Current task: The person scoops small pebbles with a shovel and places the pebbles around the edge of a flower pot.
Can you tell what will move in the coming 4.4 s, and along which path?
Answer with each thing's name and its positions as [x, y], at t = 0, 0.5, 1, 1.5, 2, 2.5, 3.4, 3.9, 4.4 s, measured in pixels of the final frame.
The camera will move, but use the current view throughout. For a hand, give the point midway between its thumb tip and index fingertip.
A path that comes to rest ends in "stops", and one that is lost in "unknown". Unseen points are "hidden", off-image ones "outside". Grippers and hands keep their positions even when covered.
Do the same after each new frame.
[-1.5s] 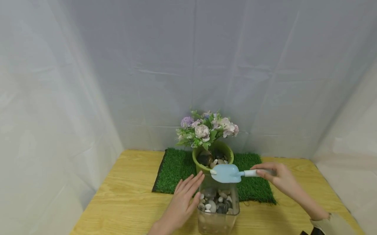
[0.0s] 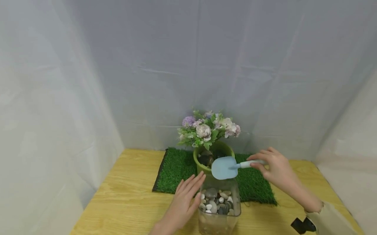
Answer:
small light blue shovel: [230, 167] [227, 190] [220, 198] [213, 199] [219, 201] [218, 201] [220, 198] [226, 195] [231, 193]
scoop of white and gray pebbles: hidden hidden hidden hidden hidden hidden [207, 206] [211, 198] [218, 194]
right hand: [242, 161] [235, 179] [223, 189] [215, 187] [224, 189] [222, 189] [228, 185] [238, 184] [244, 190]

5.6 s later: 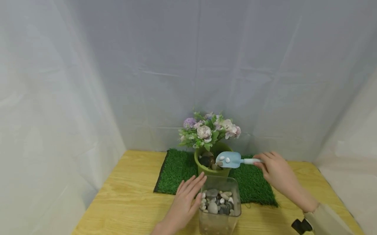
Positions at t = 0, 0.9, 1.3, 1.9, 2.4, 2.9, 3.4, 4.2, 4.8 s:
small light blue shovel: [234, 160] [226, 156] [220, 155] [234, 161] [227, 183] [215, 190] [228, 197] [214, 196] [216, 196]
scoop of white and gray pebbles: [222, 161] [214, 161] hidden hidden hidden hidden hidden hidden hidden
right hand: [246, 160] [233, 151] [229, 152] [248, 159] [239, 175] [222, 180] [233, 183] [216, 182] [220, 184]

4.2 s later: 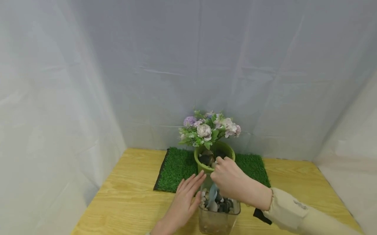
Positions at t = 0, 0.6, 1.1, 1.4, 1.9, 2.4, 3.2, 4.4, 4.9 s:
small light blue shovel: [213, 194] [215, 195] [218, 199] [220, 199] [218, 199] [221, 195] [232, 176] [231, 154] [244, 153]
scoop of beige pebbles: hidden hidden hidden hidden hidden [203, 201] [214, 175] hidden hidden
right hand: [216, 180] [220, 182] [223, 187] [227, 190] [226, 189] [233, 185] [246, 172] [239, 150] [255, 153]

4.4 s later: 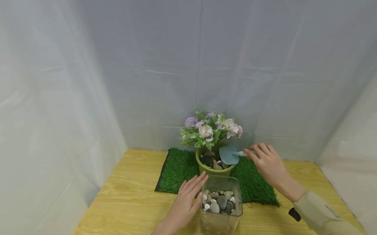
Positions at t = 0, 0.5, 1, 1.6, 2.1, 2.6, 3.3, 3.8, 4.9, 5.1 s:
small light blue shovel: [233, 155] [246, 154] [241, 171] [221, 197] [215, 197] [218, 199] [218, 199] [221, 197] [220, 199] [217, 199]
right hand: [241, 151] [258, 154] [254, 166] [224, 182] [215, 184] [222, 185] [223, 190] [228, 186] [225, 187] [222, 188]

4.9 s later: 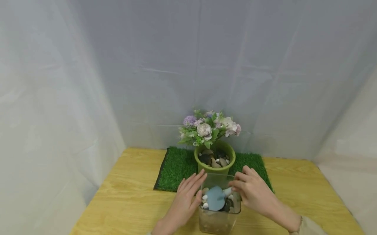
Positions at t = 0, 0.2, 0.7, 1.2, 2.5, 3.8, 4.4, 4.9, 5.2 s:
small light blue shovel: [219, 197] [215, 197] [220, 197] [224, 194] [231, 187] [232, 145] [247, 153] [242, 167] [229, 182]
scoop of white and dark pebbles: hidden hidden [205, 203] [208, 197] [216, 186] [218, 158] stops
right hand: [223, 185] [220, 187] [228, 184] [235, 185] [244, 183] [237, 145] [257, 155] [254, 163] [238, 173]

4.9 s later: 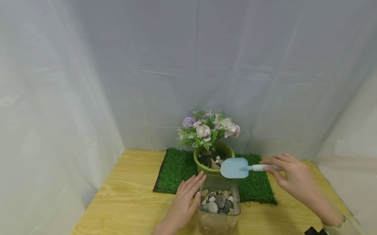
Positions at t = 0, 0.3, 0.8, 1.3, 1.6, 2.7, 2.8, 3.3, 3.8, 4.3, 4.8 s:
small light blue shovel: [241, 168] [228, 183] [221, 190] [212, 196] [213, 198] [220, 194] [221, 193] [233, 174] [229, 156] [229, 153] [233, 164]
dark gray pebble: hidden hidden hidden hidden hidden [203, 201] [204, 198] [216, 175] [215, 159] hidden hidden
right hand: [253, 164] [237, 174] [221, 177] [211, 179] [215, 185] [231, 184] [233, 183] [248, 169] [237, 152] [239, 151] [246, 158]

